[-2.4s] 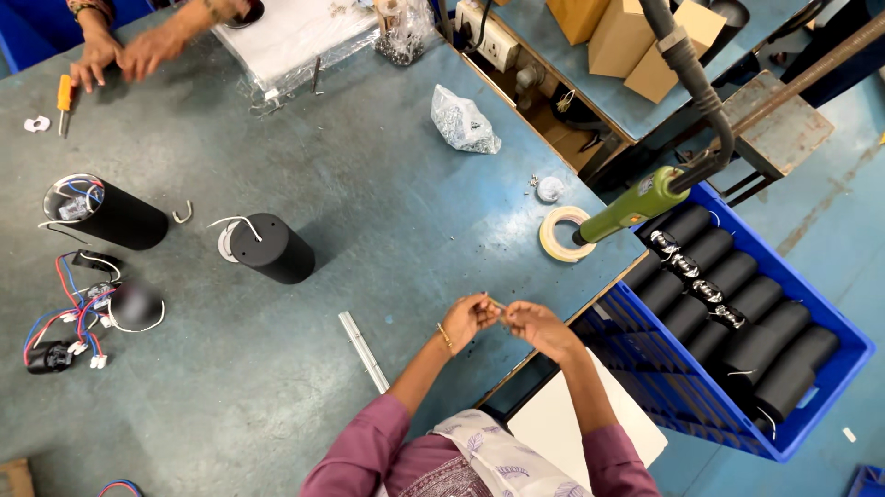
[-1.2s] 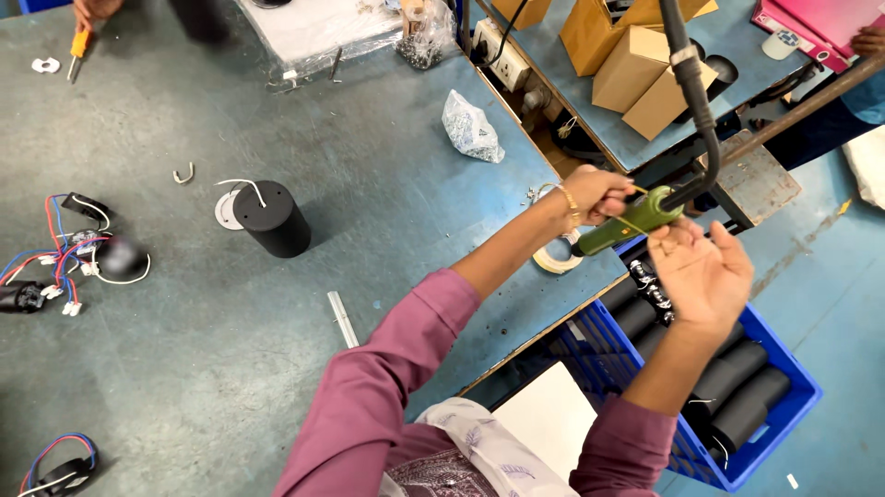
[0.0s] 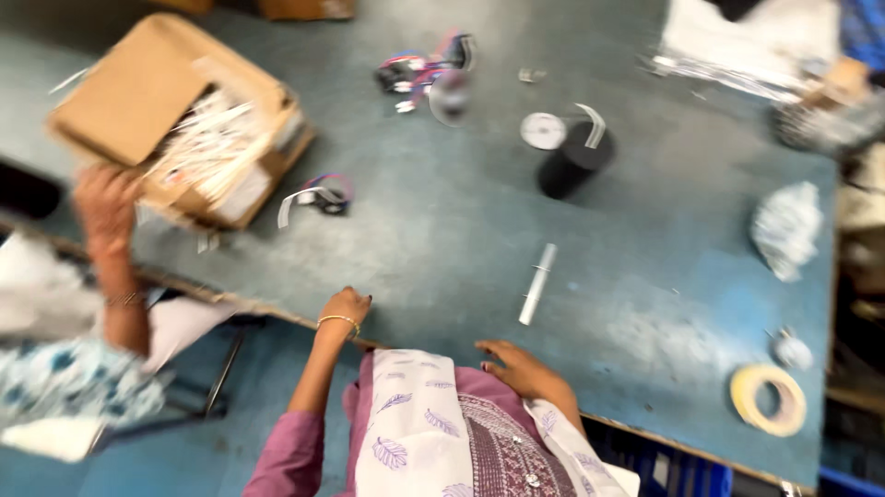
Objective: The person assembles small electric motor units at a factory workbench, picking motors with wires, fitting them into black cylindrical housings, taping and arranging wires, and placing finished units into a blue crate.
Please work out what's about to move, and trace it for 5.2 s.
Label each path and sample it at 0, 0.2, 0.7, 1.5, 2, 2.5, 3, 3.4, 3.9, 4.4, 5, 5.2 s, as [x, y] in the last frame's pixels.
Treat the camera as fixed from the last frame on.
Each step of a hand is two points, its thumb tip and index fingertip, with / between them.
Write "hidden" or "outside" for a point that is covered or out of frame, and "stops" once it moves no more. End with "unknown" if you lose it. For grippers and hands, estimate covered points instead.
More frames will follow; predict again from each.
round black motor with wires and white connector: [330, 200] [330, 200] [330, 200] [320, 259] [377, 250] [416, 230] [416, 233] [416, 238] [411, 235] [404, 236] [401, 238] [408, 235]
left hand: [373, 293]/[354, 296] [330, 284]/[315, 289] [273, 252]/[265, 251] [246, 201]/[260, 200] [287, 183]/[287, 183] [335, 240]/[335, 249] [354, 290]/[344, 279] [351, 286]/[359, 269] [311, 267]/[321, 255] [285, 255]/[291, 255] [299, 252]/[303, 255] [304, 255]/[311, 257]
right hand: [489, 367]/[489, 338] [456, 315]/[458, 288] [296, 225]/[300, 183] [279, 251]/[257, 225] [345, 247]/[329, 231] [396, 254]/[385, 238] [346, 279]/[349, 277] [341, 273]/[344, 282] [302, 258]/[307, 259] [271, 257]/[272, 252] [277, 255]/[275, 248] [283, 256]/[280, 250]

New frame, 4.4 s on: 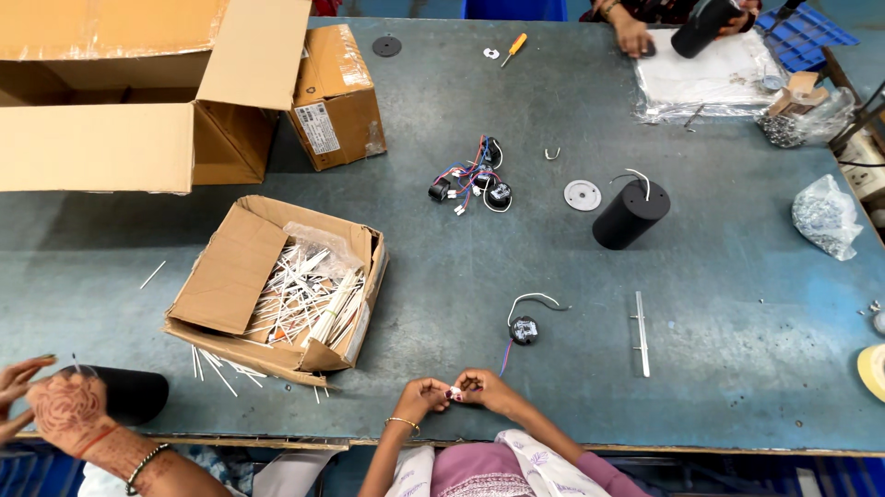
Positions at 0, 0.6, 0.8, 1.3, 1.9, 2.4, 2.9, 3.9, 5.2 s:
round black motor with wires and white connector: [523, 330] [521, 332] [526, 327] [527, 324] [522, 329] [509, 330] [482, 325] stops
black cylindrical housing: [122, 395] [122, 395] [122, 395] [122, 395] [122, 395] [405, 325] stops
left hand: [451, 389]/[455, 387] [461, 381]/[464, 382] [467, 382]/[472, 382] [475, 383]/[478, 380] [440, 414]/[437, 410] [424, 338]/[414, 314] [429, 305]/[430, 290] [437, 310]/[436, 307] [430, 318]/[428, 301]
right hand: [450, 396]/[447, 390] [458, 392]/[451, 385] [466, 392]/[458, 386] [470, 392]/[463, 389] [482, 354]/[479, 350] [488, 309]/[480, 302] [465, 288]/[457, 282] [462, 301]/[449, 292] [459, 302]/[450, 297]

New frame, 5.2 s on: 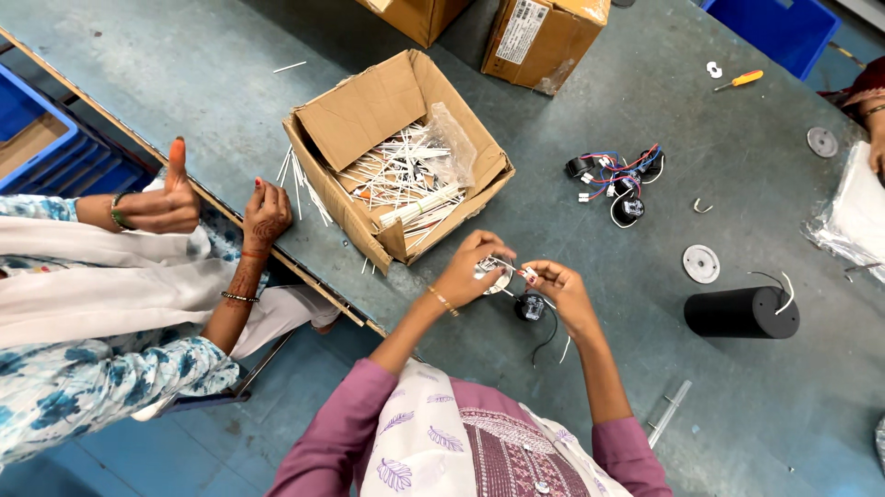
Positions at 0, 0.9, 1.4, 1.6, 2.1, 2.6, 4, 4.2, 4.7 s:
left hand: [502, 276]/[510, 260] [504, 271]/[513, 261] [497, 276]/[501, 269] [497, 278]/[502, 272] [502, 276]/[507, 273] [509, 278]/[514, 272] [480, 291]/[484, 282] [495, 303]/[503, 283] [494, 268]/[495, 264]
right hand: [530, 279]/[523, 269] [525, 282]/[517, 273] [521, 287]/[514, 277] [523, 286]/[515, 276] [523, 285]/[518, 277] [523, 286]/[517, 278] [521, 312]/[541, 302] [551, 284]/[565, 273] [527, 277]/[521, 268]

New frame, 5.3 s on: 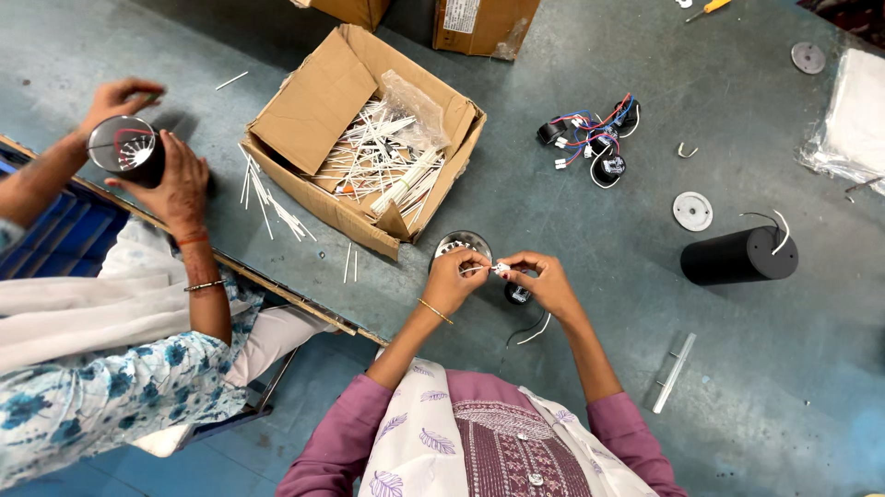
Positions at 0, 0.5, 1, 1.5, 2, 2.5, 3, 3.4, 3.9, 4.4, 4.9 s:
round black motor with wires and white connector: [517, 291] [514, 293] [509, 292] [519, 293] [529, 286] [480, 275] [458, 259] [461, 265] [482, 295] [480, 303] [487, 303]
black cylindrical housing: [460, 258] [460, 258] [460, 258] [460, 258] [460, 258] [460, 258] [460, 258] [465, 266] [481, 302] stops
left hand: [486, 270]/[486, 265] [485, 269]/[485, 264] [489, 273]/[488, 268] [487, 277]/[488, 267] [484, 273]/[483, 266] [459, 252]/[457, 250] [445, 259]/[436, 253] [445, 270]/[444, 246] [461, 273]/[465, 262] [448, 298]/[437, 275] [495, 311]/[486, 276]
right hand: [506, 274]/[502, 264] [507, 275]/[503, 267] [501, 277]/[501, 269] [506, 312]/[511, 268] [550, 272]/[510, 270] [489, 294]/[474, 251] [462, 280]/[459, 238] [488, 262]/[488, 250] [516, 300]/[529, 265] [506, 275]/[497, 258] [515, 273]/[500, 256]

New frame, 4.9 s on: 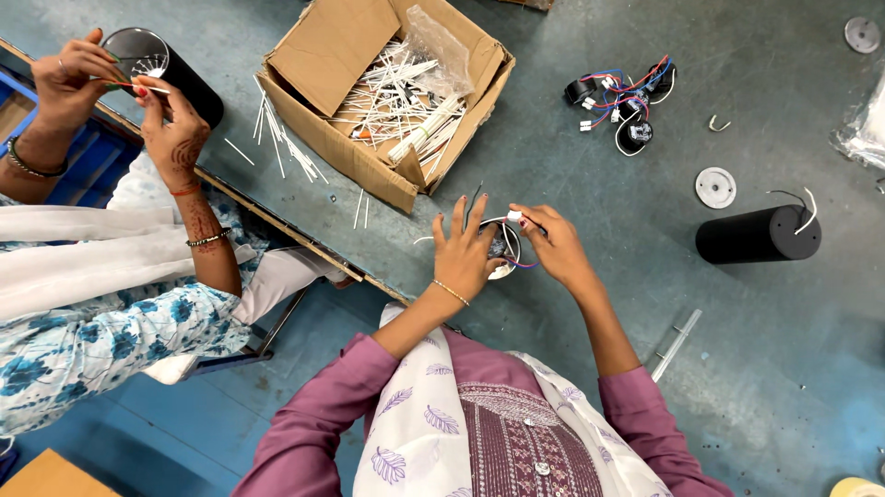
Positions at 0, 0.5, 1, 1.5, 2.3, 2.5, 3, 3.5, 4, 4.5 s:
round black motor with wires and white connector: [495, 246] [487, 250] [486, 249] [483, 250] [489, 240] [489, 235] [480, 247] [488, 239] [509, 219] [506, 247]
round end cap with holes: [715, 186] [715, 186] [715, 186] [715, 186] [715, 186] [715, 186] [715, 186] [727, 165] [708, 163] [547, 204]
left hand: [501, 261]/[495, 225] [490, 261]/[485, 237] [490, 261]/[485, 225] [488, 260]/[484, 230] [483, 256]/[478, 250] [488, 257]/[481, 244] [468, 242]/[466, 223] [492, 207]/[496, 189] [504, 189]/[516, 186] [511, 219]/[525, 205]
right hand: [525, 223]/[511, 205] [515, 234]/[514, 222] [498, 237]/[501, 231] [525, 277]/[515, 263] [506, 263]/[503, 257] [496, 266]/[496, 258] [496, 267]/[482, 266] [678, 141]/[724, 130] [693, 142]/[722, 139] [593, 191]/[570, 189]

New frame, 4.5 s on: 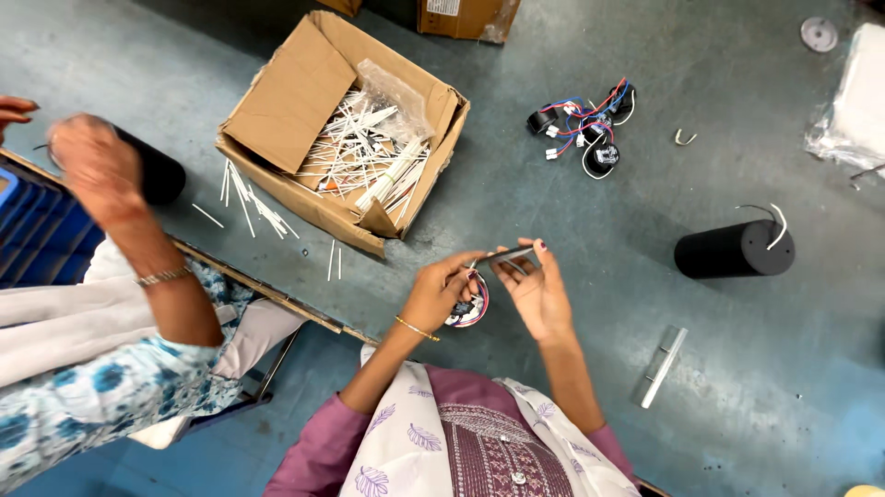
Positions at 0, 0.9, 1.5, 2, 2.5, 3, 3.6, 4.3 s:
round end cap with holes: [503, 257] [473, 298] [457, 320] [442, 323] [452, 315] [448, 320] [445, 317] [441, 318]
left hand: [467, 276]/[481, 260] [477, 294]/[471, 293] [423, 302]/[420, 281] [434, 308]/[434, 292] [422, 311]/[426, 291] [446, 337]/[432, 281] [455, 322]/[439, 277] [454, 344]/[437, 276]
right hand: [545, 244]/[524, 239] [505, 290]/[502, 291] [459, 325]/[488, 305] [445, 339]/[474, 312] [454, 329]/[474, 276] [460, 343]/[452, 280] [456, 342]/[450, 276] [457, 343]/[431, 290]

